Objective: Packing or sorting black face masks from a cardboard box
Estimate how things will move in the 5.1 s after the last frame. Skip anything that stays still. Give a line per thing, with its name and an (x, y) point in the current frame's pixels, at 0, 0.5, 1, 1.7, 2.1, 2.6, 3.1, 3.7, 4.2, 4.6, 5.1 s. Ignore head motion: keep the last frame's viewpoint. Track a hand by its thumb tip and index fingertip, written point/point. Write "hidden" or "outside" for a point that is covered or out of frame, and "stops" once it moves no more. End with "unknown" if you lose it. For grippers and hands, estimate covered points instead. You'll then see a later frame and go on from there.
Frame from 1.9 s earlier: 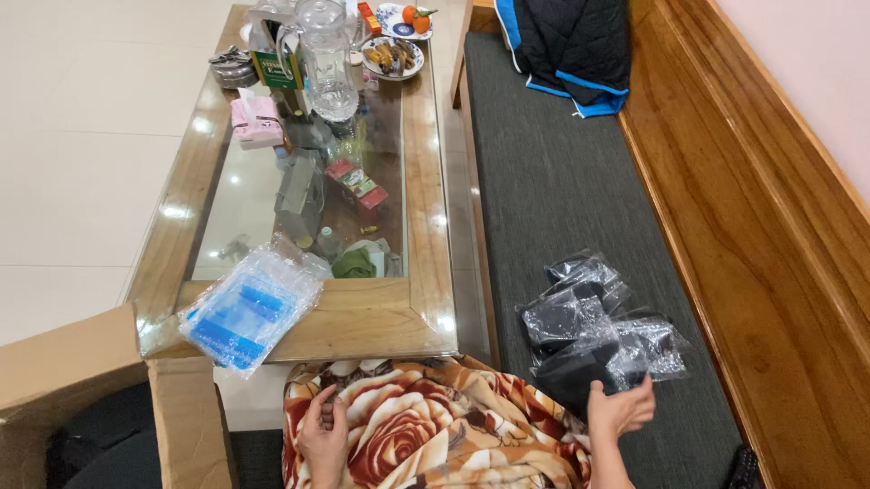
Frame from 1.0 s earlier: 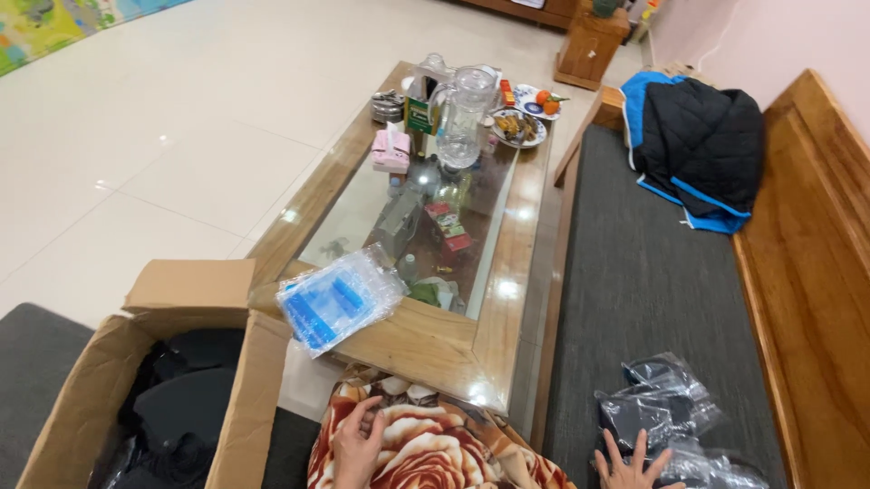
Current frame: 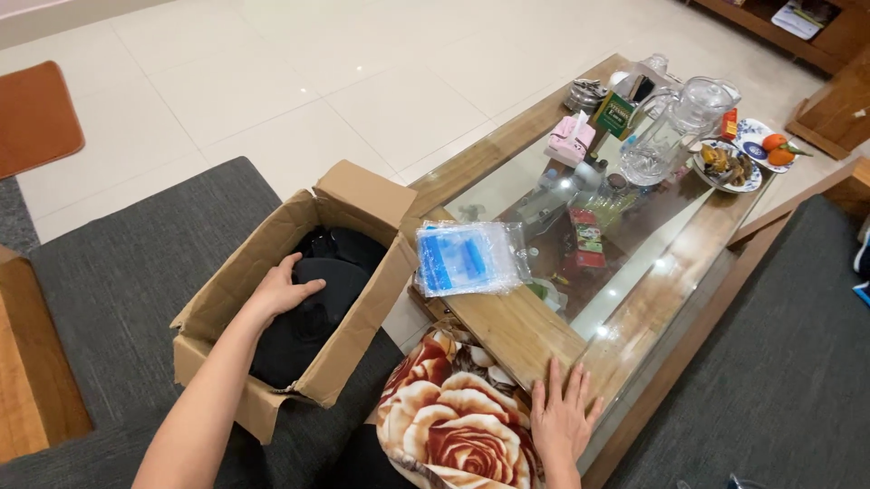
stack of black face masks: (326, 283) (326, 284) (326, 282) (447, 289) (551, 358) (546, 357) (522, 345) (497, 358) (494, 356) (482, 357) (468, 350)
black face mask: hidden hidden hidden hidden hidden hidden hidden hidden hidden (530, 355) (557, 359)
left hand: (322, 282)/(300, 253) (321, 286)/(299, 256) (321, 289)/(302, 264) (432, 301)/(436, 268) (539, 365)/(569, 351) (534, 364)/(558, 343) (524, 392)/(525, 377) (510, 385)/(511, 368) (505, 381)/(504, 367) (501, 376)/(501, 381) (480, 370)/(475, 353)
right hand: (538, 383)/(556, 358) (538, 384)/(558, 357) (538, 383)/(558, 358) (529, 380)/(558, 349) (560, 376)/(569, 352) (552, 374)/(560, 358) (540, 368)/(566, 351) (522, 388)/(555, 364) (517, 389)/(519, 381) (540, 376)/(537, 379) (571, 378)/(571, 378)

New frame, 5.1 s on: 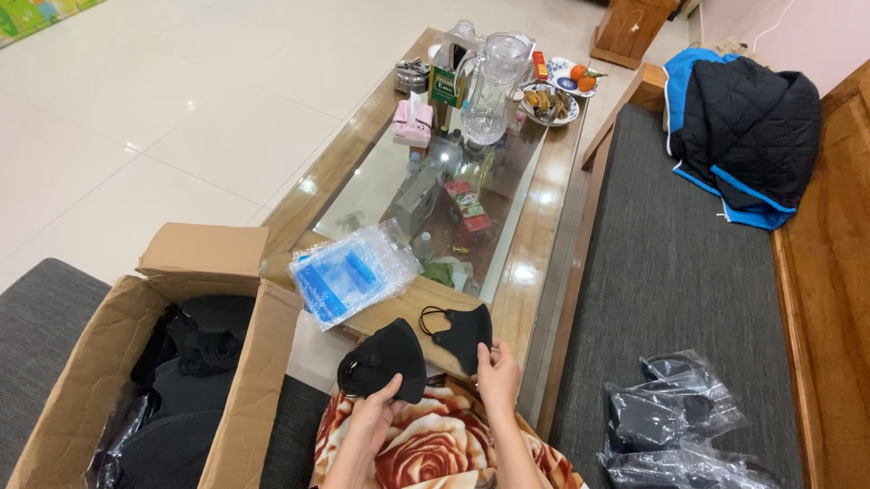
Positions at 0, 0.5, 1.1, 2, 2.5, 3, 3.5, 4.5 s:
right hand: (484, 344)/(485, 344) (457, 361)/(467, 333) (457, 362)/(469, 332) (408, 384)/(415, 353) (409, 384)/(414, 364) (409, 381)/(420, 349) (409, 379)/(417, 355) (404, 384)/(403, 378)

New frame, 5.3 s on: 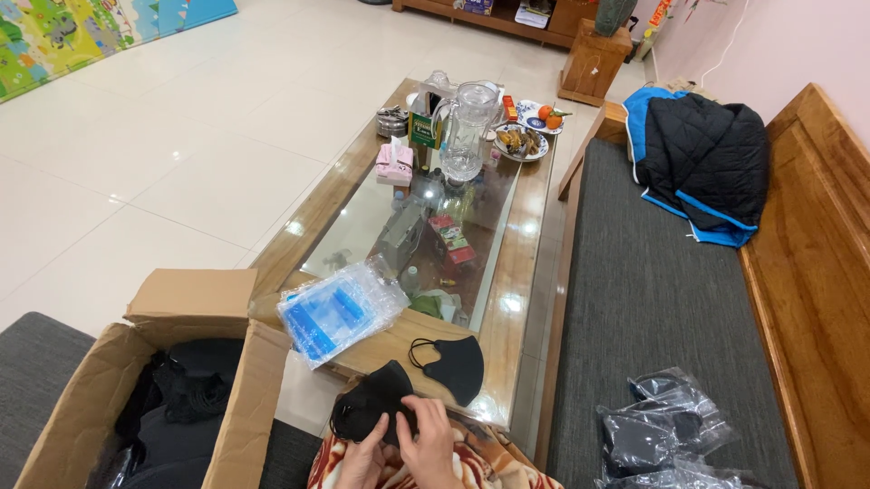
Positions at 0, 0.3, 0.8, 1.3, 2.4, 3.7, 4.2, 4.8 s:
right hand: (400, 413)/(402, 402) (405, 413)/(406, 411) (465, 383)/(468, 385) (473, 386)/(484, 370) (470, 383)/(477, 365) (389, 384)/(384, 367) (397, 402)/(394, 391) (463, 386)/(465, 384)

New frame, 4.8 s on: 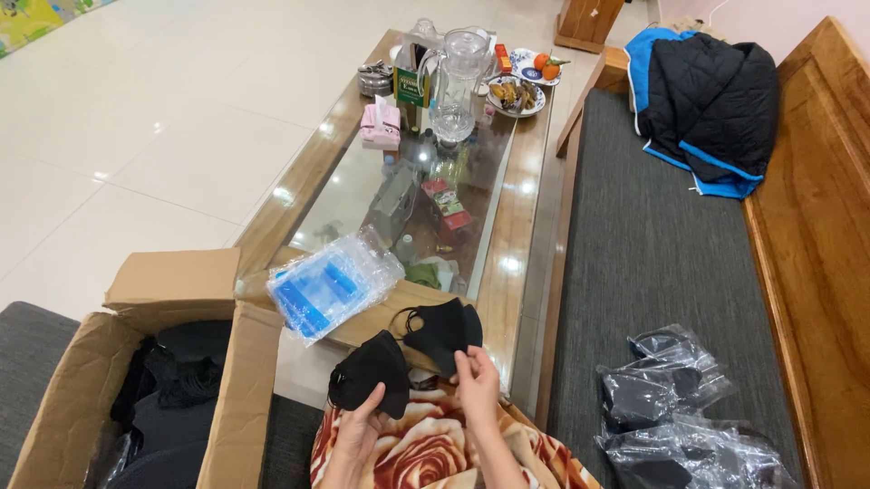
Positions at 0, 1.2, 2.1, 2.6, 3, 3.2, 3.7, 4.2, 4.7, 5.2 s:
black face mask: hidden hidden hidden hidden hidden hidden (402, 355) (452, 336) stops
right hand: (459, 354)/(461, 352) (406, 373)/(424, 342) (398, 386)/(405, 350) (384, 367)/(388, 337) (379, 367)/(386, 365) (390, 380)/(391, 368) (431, 360)/(433, 351) (475, 347)/(479, 344) (472, 350)/(481, 330) (471, 351)/(475, 335)

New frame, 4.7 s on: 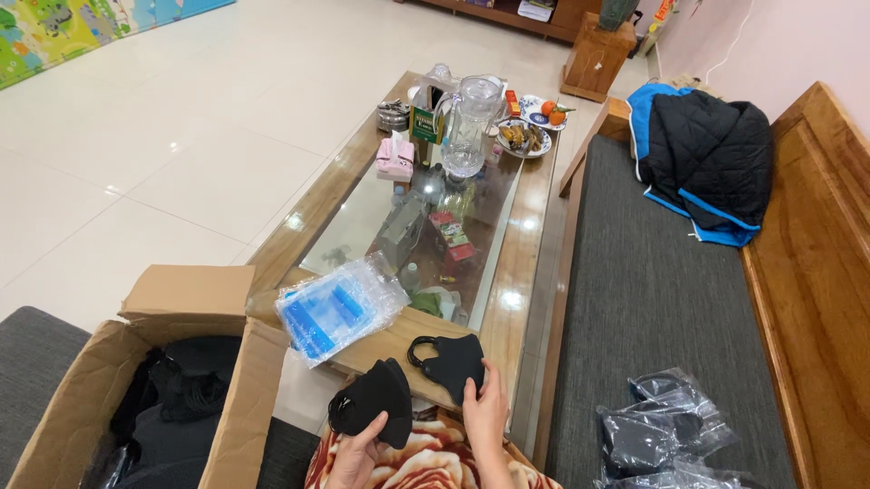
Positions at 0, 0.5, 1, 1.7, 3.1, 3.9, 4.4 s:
right hand: (472, 380)/(482, 360) (471, 381)/(476, 365) (477, 378)/(477, 365) (394, 389)/(391, 374) (471, 377)/(476, 371) (470, 380)/(475, 366) (457, 386)/(463, 369)

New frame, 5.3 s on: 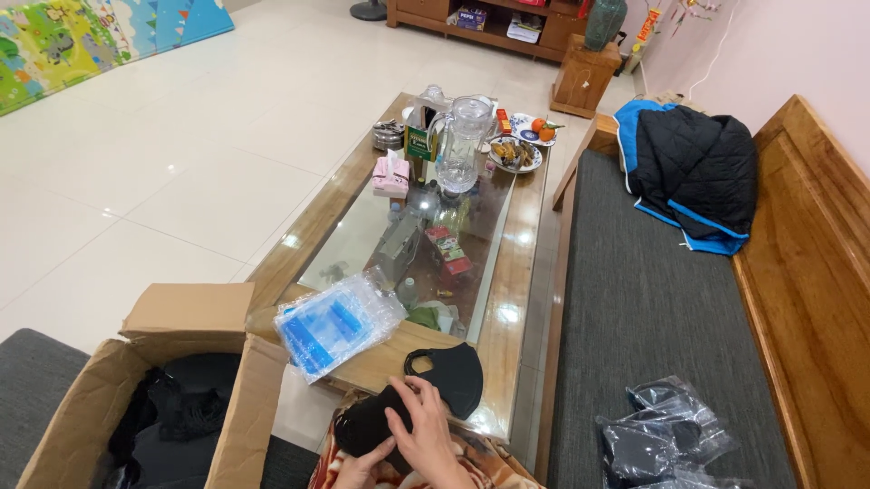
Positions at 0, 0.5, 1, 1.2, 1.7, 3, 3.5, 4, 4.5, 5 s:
black face mask: hidden hidden hidden (393, 400) (451, 374) stops
left hand: (396, 434)/(388, 417) (395, 433)/(390, 416) (382, 428)/(378, 410) (380, 430)/(371, 408) (379, 432)/(370, 411) (380, 428)/(373, 410) (380, 431)/(371, 408) (377, 424)/(365, 410) (386, 427)/(380, 411) (386, 432)/(382, 417)
right hand: (390, 407)/(391, 377) (392, 411)/(395, 402) (398, 423)/(397, 416) (418, 410)/(420, 402) (469, 388)/(475, 380) unknown

